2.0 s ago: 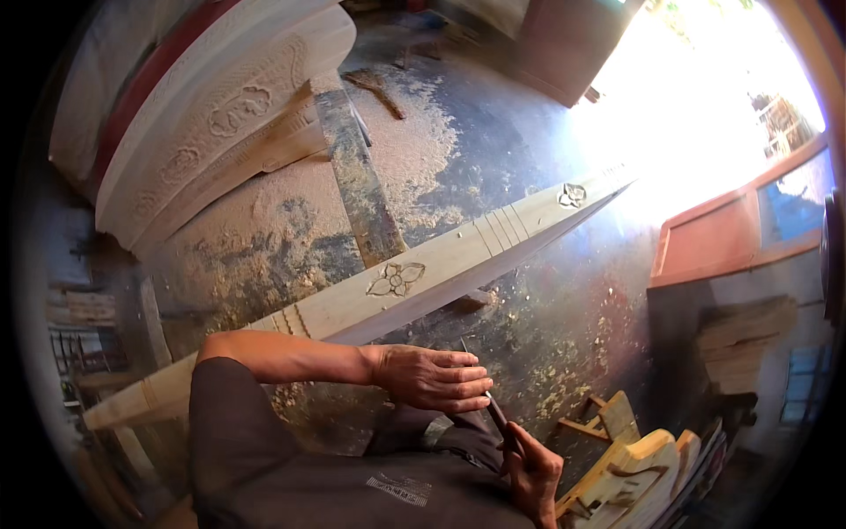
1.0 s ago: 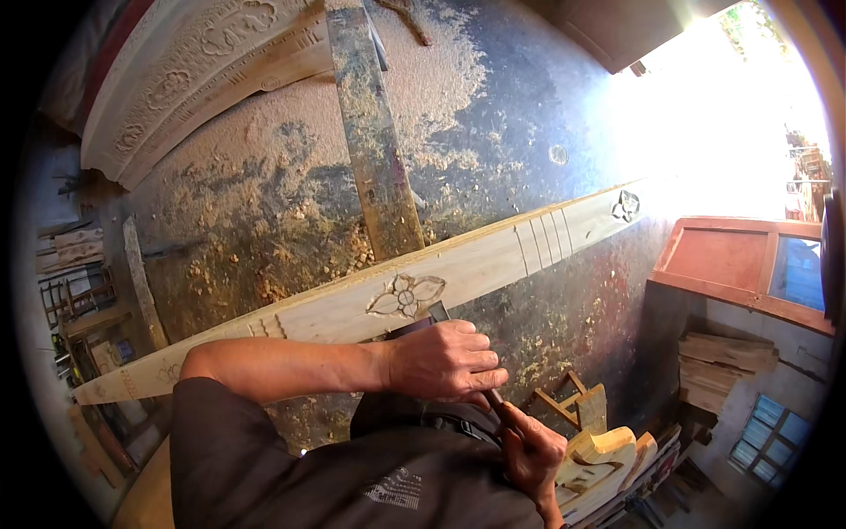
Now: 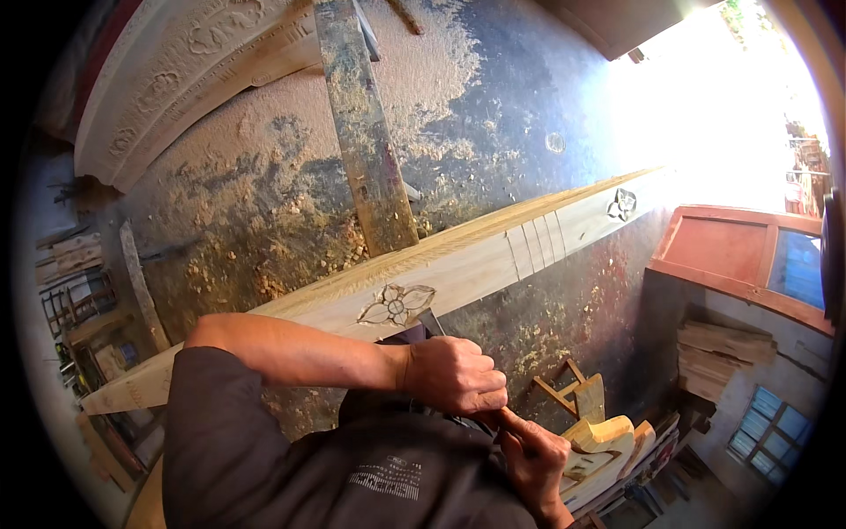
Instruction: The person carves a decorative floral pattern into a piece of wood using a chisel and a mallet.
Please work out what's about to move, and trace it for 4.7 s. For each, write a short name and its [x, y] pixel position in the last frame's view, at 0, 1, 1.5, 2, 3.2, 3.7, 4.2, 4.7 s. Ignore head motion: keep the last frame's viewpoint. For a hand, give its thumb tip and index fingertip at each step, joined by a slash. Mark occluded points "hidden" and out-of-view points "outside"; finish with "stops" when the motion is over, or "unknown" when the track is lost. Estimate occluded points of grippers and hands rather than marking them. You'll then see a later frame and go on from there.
left hand: [489, 404]/[482, 393] [489, 392]/[479, 388] [485, 391]/[475, 387] [482, 399]/[473, 395] [474, 464]/[486, 411] [481, 421]/[491, 403] [475, 430]/[499, 415] [478, 425]/[499, 407]
right hand: [506, 431]/[503, 409] [505, 423]/[504, 403] [494, 417]/[496, 398] [494, 430]/[492, 407] [482, 434]/[484, 423] [472, 428]/[473, 423] [469, 435]/[476, 422] [476, 428]/[476, 424]

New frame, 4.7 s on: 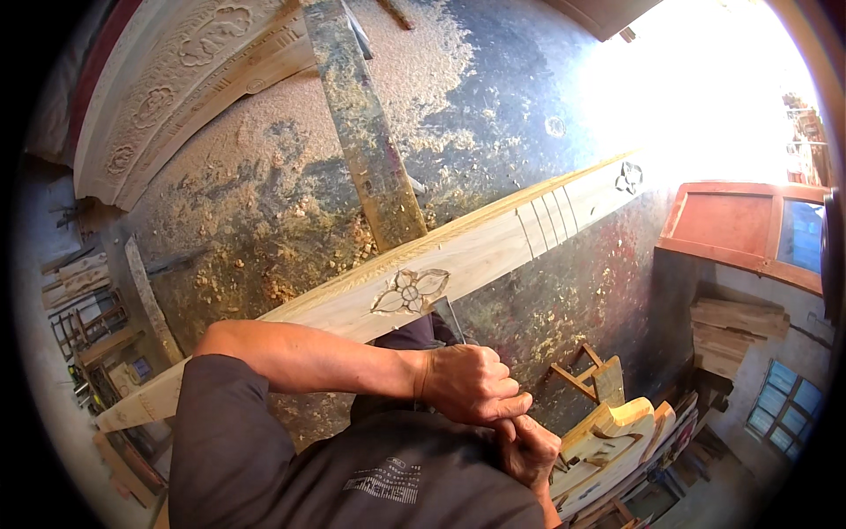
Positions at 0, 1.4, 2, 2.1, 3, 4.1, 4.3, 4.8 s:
wood chisel with dark handle: [485, 380] [496, 375] [501, 370] [499, 368] [488, 381] [509, 355] [514, 349] [520, 350]
left hand: [502, 414]/[523, 394] [517, 411]/[533, 384] [512, 395]/[524, 382] [511, 395]/[522, 381] [505, 395]/[523, 383] [523, 367]/[541, 353] [526, 363]/[544, 349] [526, 359]/[550, 344]
right hand: [500, 418]/[500, 413] [530, 405]/[526, 396] [624, 425]/[575, 386] [613, 422]/[562, 385] [515, 418]/[525, 402] [546, 386]/[541, 364] [552, 381]/[549, 358] [674, 368]/[608, 349]

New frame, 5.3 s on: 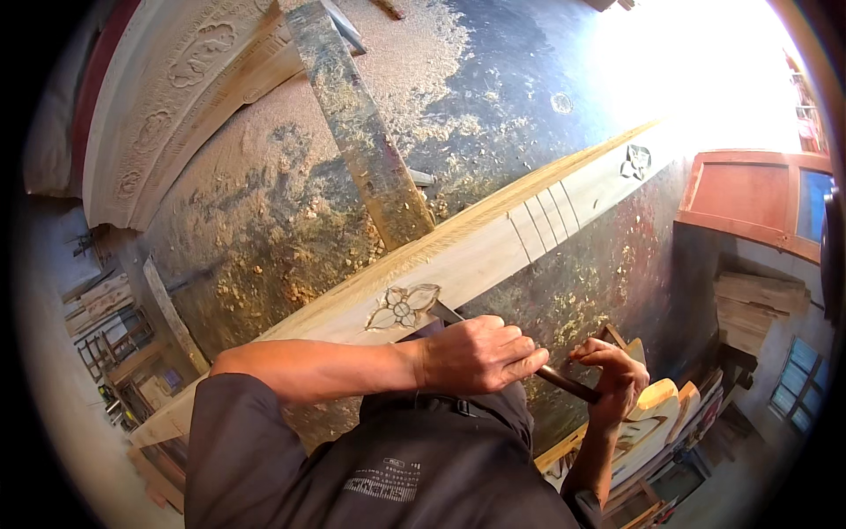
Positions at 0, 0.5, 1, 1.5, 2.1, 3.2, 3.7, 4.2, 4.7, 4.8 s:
wood chisel with dark handle: [514, 354] [521, 359] [524, 345] [529, 363] [526, 349] [539, 335] [533, 333] [529, 344] [523, 368] [523, 364]
left hand: [518, 368]/[545, 354] [536, 376]/[556, 355] [539, 367]/[559, 344] [541, 387]/[562, 363] [544, 377]/[561, 347] [556, 357]/[560, 332] [555, 354]/[558, 332] [541, 360]/[550, 341] [533, 387]/[547, 371] [531, 378]/[549, 363]
right hand: [630, 378]/[585, 360] [568, 388]/[565, 366] [569, 370]/[565, 351] [569, 392]/[570, 373] [572, 375]/[568, 359] [724, 357]/[668, 302] [705, 349]/[654, 296] [626, 357]/[615, 323] [554, 407]/[554, 384] [558, 398]/[555, 375]

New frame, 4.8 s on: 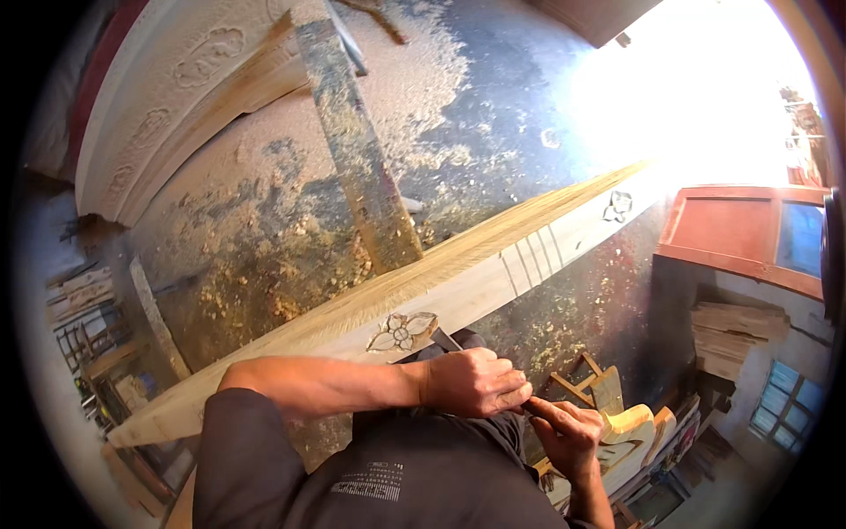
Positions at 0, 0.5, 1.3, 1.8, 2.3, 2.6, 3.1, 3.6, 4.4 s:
wood chisel with dark handle: [502, 385] [500, 380] [504, 370] [511, 361] [501, 383] [503, 382] [499, 378] [503, 368] [506, 368]
left hand: [510, 398]/[527, 385] [516, 392]/[527, 379] [523, 394]/[528, 369] [530, 380]/[528, 357] [525, 388]/[535, 378] [520, 396]/[528, 384] [522, 399]/[517, 382] [525, 391]/[521, 374] [524, 389]/[518, 372]
right hand: [535, 416]/[532, 396] [541, 407]/[534, 391] [549, 394]/[535, 374] [662, 364]/[587, 345] [563, 404]/[567, 375] [536, 414]/[538, 393] [539, 411]/[531, 387] [544, 395]/[537, 374] [649, 392]/[599, 355]

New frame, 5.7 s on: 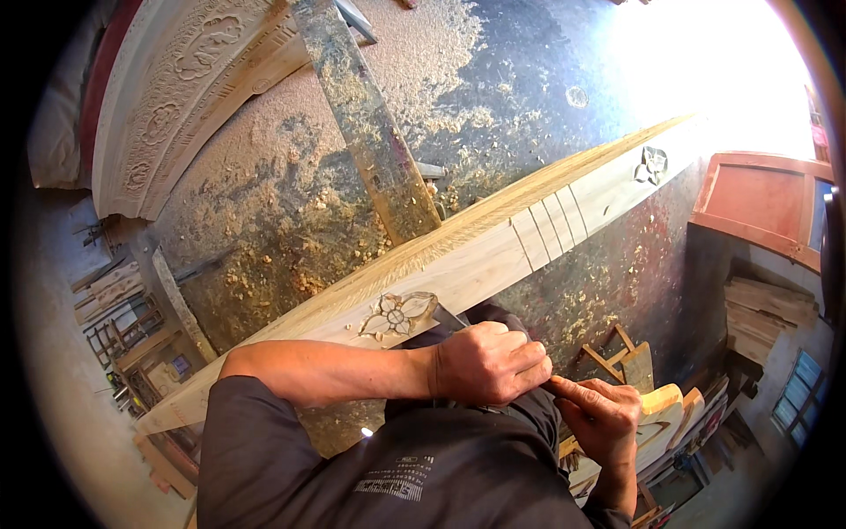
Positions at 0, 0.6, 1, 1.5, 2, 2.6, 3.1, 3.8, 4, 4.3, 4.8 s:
wood chisel with dark handle: [513, 364] [520, 346] [512, 371] [513, 369] [513, 367] [514, 362] [517, 367] [521, 361] [522, 357] [523, 350] [516, 385]
left hand: [533, 375]/[535, 365] [543, 360]/[533, 350] [531, 372]/[543, 364] [530, 385]/[536, 375] [532, 378]/[536, 369] [543, 374]/[555, 361] [539, 387]/[565, 371] [544, 377]/[571, 362] [547, 372]/[572, 356] [550, 366]/[569, 349] [535, 406]/[562, 393]
right hand: [563, 400]/[555, 375] [561, 370]/[556, 348] [558, 392]/[554, 375] [553, 411]/[547, 391] [561, 401]/[547, 382] [557, 389]/[551, 378] [557, 395]/[554, 387] [566, 392]/[557, 376] [567, 385]/[562, 373] [560, 375]/[560, 364] [554, 417]/[551, 408]

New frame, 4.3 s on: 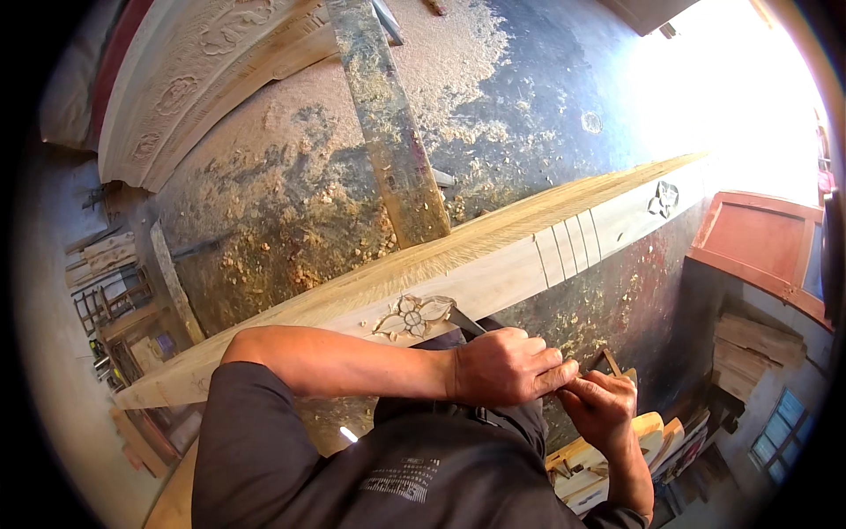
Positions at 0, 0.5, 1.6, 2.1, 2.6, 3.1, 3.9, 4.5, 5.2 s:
wood chisel with dark handle: [527, 362] [517, 396] [499, 388] [500, 387] [492, 380] [494, 393] [485, 395] stops
left hand: [552, 380]/[572, 365] [535, 418]/[562, 406] [505, 414]/[515, 400] [507, 410]/[511, 397] [502, 403]/[502, 393] [497, 415]/[519, 405] [489, 453]/[502, 412] [503, 444]/[494, 411] [498, 453]/[504, 416]
right hand: [559, 389]/[562, 379] [549, 430]/[549, 421] [536, 434]/[526, 416] [534, 432]/[527, 413] [519, 429]/[516, 410] [519, 440]/[517, 420] [506, 444]/[507, 422] stops

